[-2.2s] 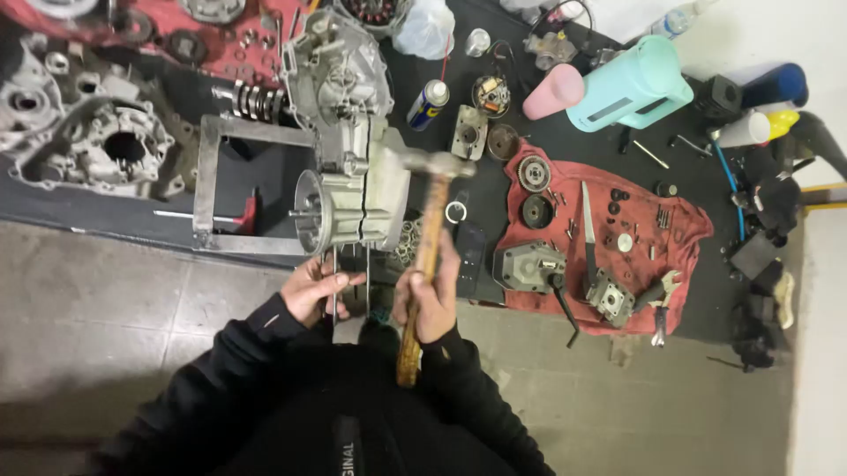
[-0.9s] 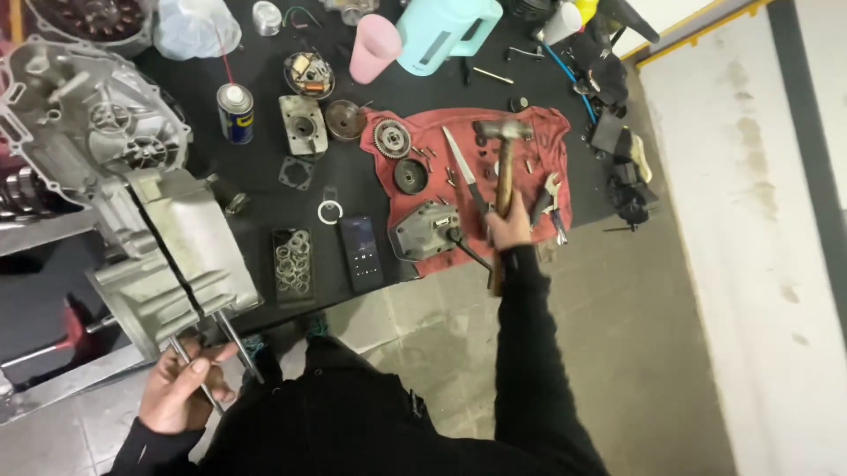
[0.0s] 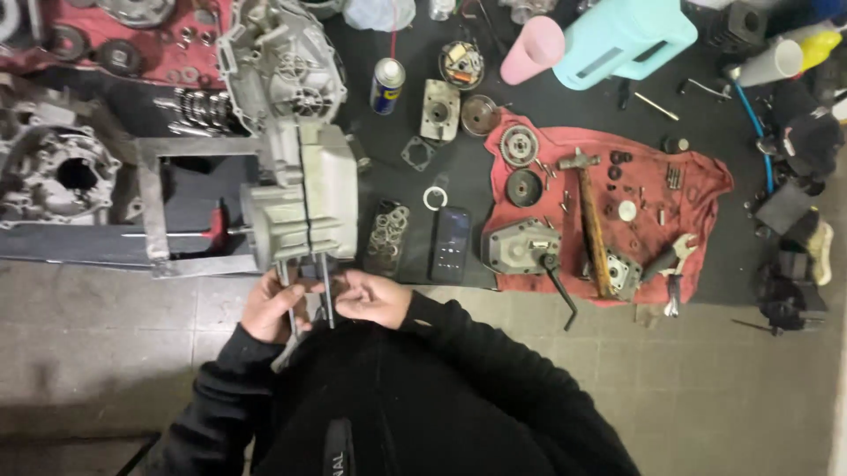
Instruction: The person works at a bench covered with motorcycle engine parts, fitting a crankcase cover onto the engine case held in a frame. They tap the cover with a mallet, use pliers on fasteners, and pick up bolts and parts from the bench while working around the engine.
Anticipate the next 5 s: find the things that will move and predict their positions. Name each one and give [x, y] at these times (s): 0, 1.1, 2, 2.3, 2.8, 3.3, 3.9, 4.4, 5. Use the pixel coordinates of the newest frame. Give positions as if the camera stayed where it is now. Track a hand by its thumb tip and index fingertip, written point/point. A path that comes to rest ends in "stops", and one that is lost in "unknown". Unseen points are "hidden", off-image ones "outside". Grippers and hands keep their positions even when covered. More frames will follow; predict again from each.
silver engine crankcase with long studs: [302, 198] [287, 189] [238, 215] [226, 235] [246, 229] [255, 232] [271, 250] [280, 302] [281, 315]
left hand: [297, 289]/[295, 281] [300, 278]/[288, 281] [238, 337]/[251, 341] [177, 303]/[252, 256] [185, 290]/[245, 241] [225, 288]/[257, 249] [257, 307]/[251, 266] [265, 384]/[239, 293] [250, 399]/[199, 292]
right hand: [339, 312]/[319, 292] [302, 278]/[288, 270] [301, 289]/[289, 309] [295, 308]/[260, 325] [314, 302]/[302, 315] [309, 312]/[308, 282] [330, 322]/[322, 316] [357, 334]/[340, 326] [340, 349]/[313, 311]

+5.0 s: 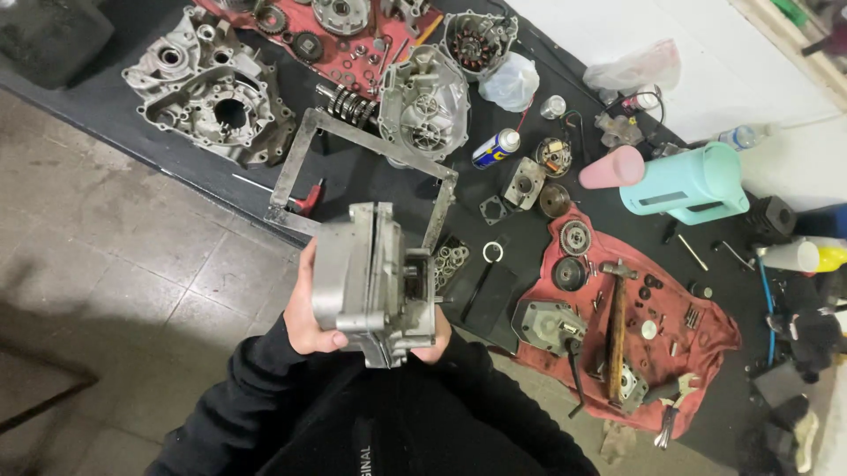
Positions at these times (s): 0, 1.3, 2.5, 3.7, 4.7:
silver engine crankcase with long studs: [373, 284] [371, 210] [401, 186] [402, 192] [371, 202]
left hand: [344, 339]/[326, 235] [375, 290]/[383, 288] [366, 267]/[364, 259] [353, 278]/[350, 266] [333, 315]/[327, 301]
right hand: [398, 338]/[387, 295] [384, 296]/[376, 280] [369, 281]/[367, 261] [355, 300]/[354, 287] [438, 245]/[431, 253]

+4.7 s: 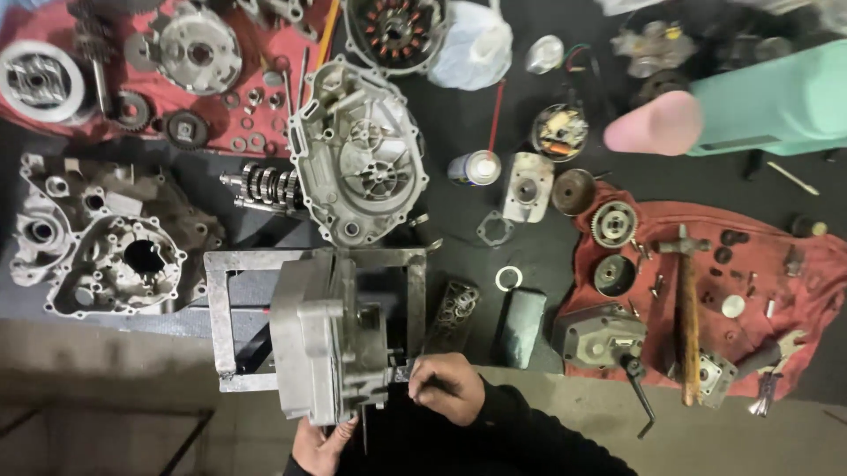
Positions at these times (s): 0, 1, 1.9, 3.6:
silver engine crankcase with long studs: [331, 338] [333, 343] [319, 392] [353, 393]
left hand: [351, 419]/[342, 395] [352, 417]/[353, 397] [362, 394]/[362, 373] [341, 374]/[341, 357]
right hand: [420, 395]/[417, 393] [414, 367]/[417, 377] [423, 346]/[421, 354] outside

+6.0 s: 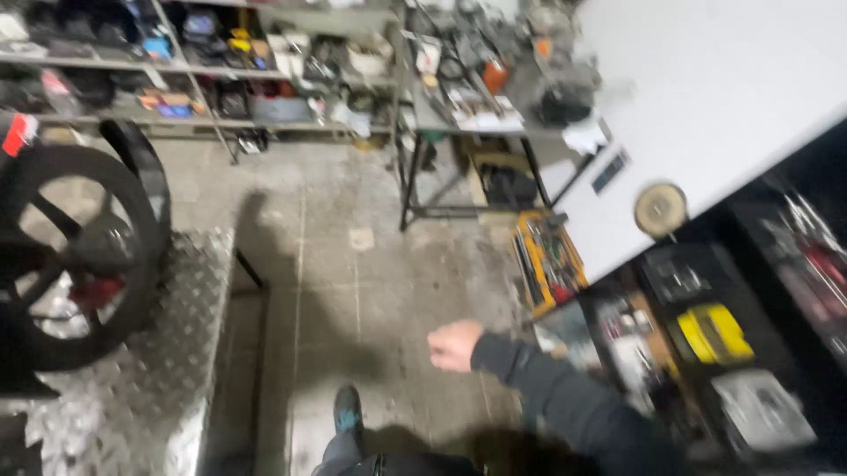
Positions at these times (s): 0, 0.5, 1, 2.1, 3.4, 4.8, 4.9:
right hand: [433, 361]/[441, 353] [418, 264]/[423, 265] [348, 140]/[350, 143] [29, 112]/[35, 114] outside outside outside

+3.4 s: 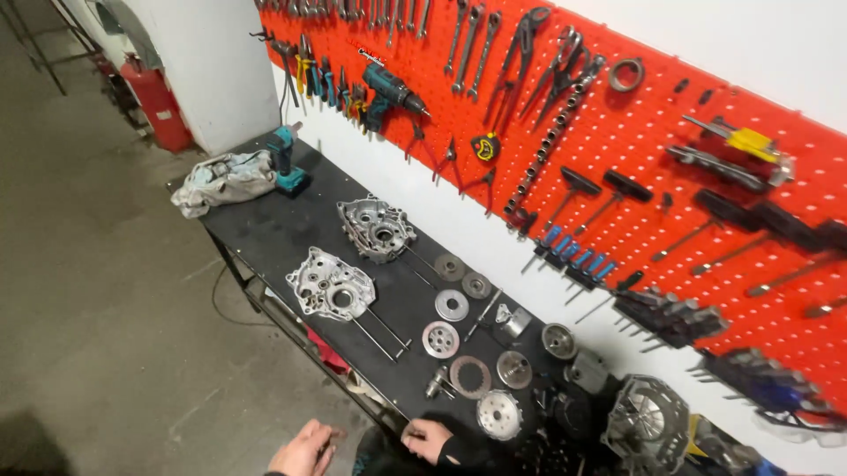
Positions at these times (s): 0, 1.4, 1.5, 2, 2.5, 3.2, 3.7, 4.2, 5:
yellow-handled pliers: [357, 104] [357, 104] [310, 135] [378, 310] [491, 469] outside outside outside outside
right hand: [404, 440]/[403, 439] [345, 339]/[348, 340] [341, 322]/[346, 323] [361, 344]/[371, 332] outside outside outside outside outside

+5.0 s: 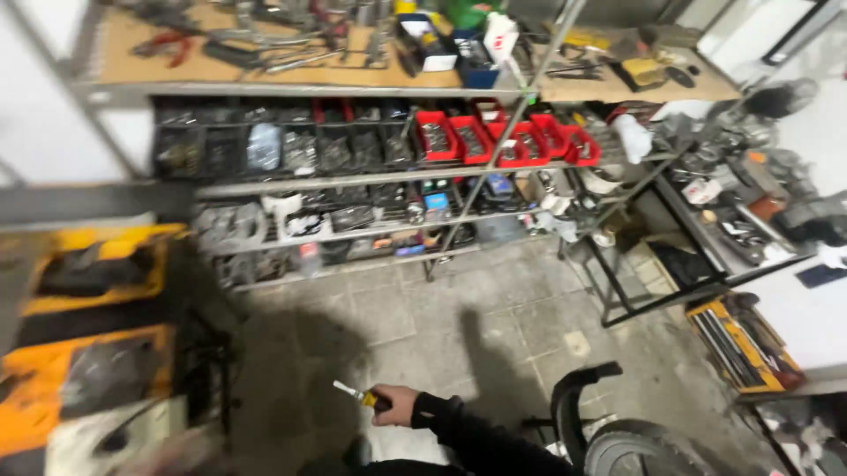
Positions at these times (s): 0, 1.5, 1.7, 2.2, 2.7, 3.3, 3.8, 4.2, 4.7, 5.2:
yellow-handled pliers: [367, 398] [700, 362] [738, 431] outside outside outside outside outside outside outside
gray-handled screwdriver: hidden hidden [768, 311] outside outside outside outside outside hidden hidden
right hand: [375, 427]/[375, 409] [709, 347]/[707, 351] [748, 403]/[749, 410] outside outside outside outside outside outside outside

